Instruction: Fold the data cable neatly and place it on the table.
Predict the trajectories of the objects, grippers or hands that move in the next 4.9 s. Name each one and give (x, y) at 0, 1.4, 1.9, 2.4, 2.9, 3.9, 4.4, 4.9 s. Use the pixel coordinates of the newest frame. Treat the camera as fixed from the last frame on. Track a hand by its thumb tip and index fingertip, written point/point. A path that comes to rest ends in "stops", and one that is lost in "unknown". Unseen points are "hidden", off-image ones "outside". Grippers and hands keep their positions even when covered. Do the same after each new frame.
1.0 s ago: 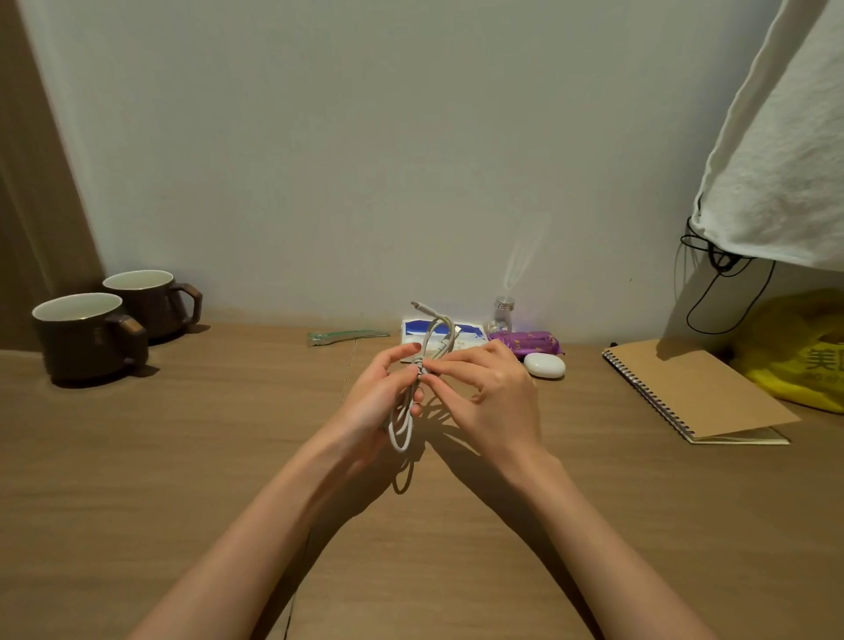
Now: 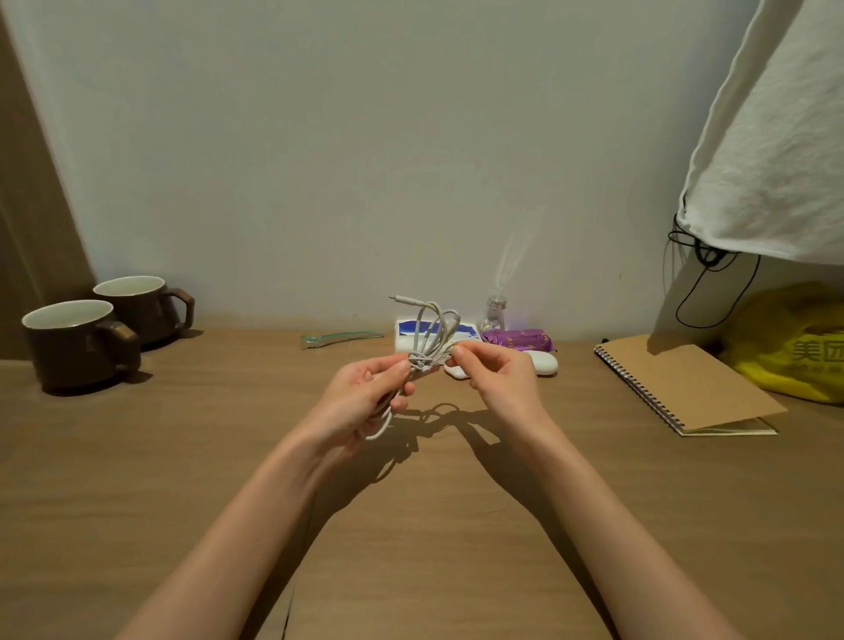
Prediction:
white data cable: (421, 360) (411, 364) (485, 327) (517, 316) (513, 326) (435, 364) (430, 357) (463, 362)
green battery pack: hidden (386, 390) (392, 386) (357, 370) stops
small white cloud-shaped case: (456, 371) (456, 371) (456, 371) (456, 371) (461, 368) (355, 360) (364, 366) (360, 366)
left hand: (412, 365)/(420, 358) (400, 359)/(392, 335) (418, 398)/(412, 364) (433, 364)/(430, 346) (462, 368)/(461, 356) (344, 370)/(353, 347) (368, 372)/(366, 349) (375, 381)/(367, 346)
right hand: (452, 346)/(446, 345) (419, 366)/(412, 366) (490, 332)/(486, 327) (525, 319)/(520, 310) (520, 330)/(517, 317) (450, 366)/(445, 353) (442, 342)/(437, 332) (357, 329)/(352, 325)

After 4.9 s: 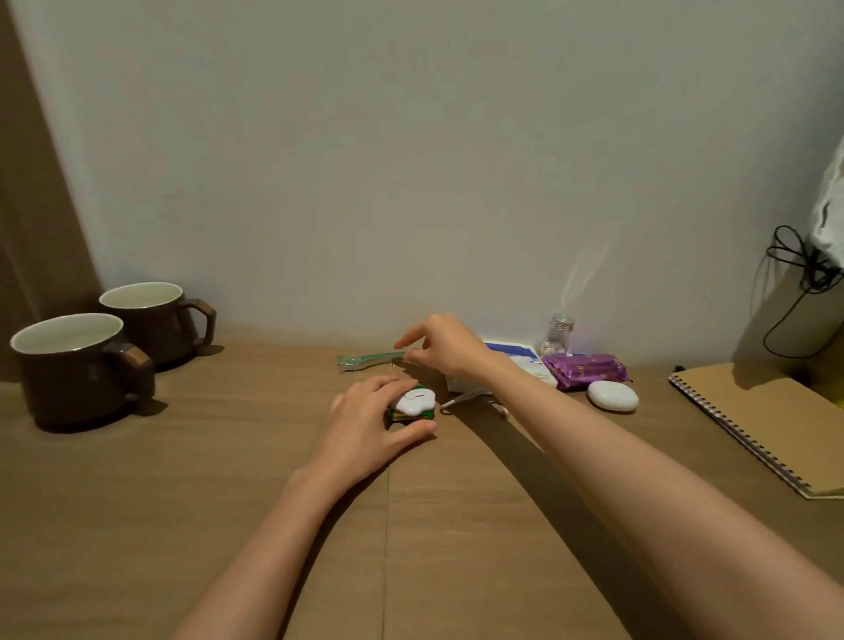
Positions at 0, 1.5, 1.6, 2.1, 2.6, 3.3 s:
white data cable: (477, 399) (477, 399) (477, 399) (477, 399) (489, 393) (502, 392)
green battery pack: (410, 414) (404, 400) (408, 389) (420, 361) (430, 357) (430, 357)
small white cloud-shaped case: (414, 401) (360, 378) (362, 378) (387, 366) (390, 365) (395, 364)
long green wrapped utensil: (376, 359) (390, 346) stops
left hand: (433, 420)/(418, 374) (369, 380)/(358, 365) (372, 378)/(361, 366) (400, 362)/(385, 349) (450, 357)/(441, 334) (485, 387)/(482, 357)
right hand: (403, 351)/(395, 345) (392, 402)/(390, 379) (397, 393)/(396, 375) (417, 360)/(414, 356) (491, 375)/(487, 345) (529, 391)/(509, 360)

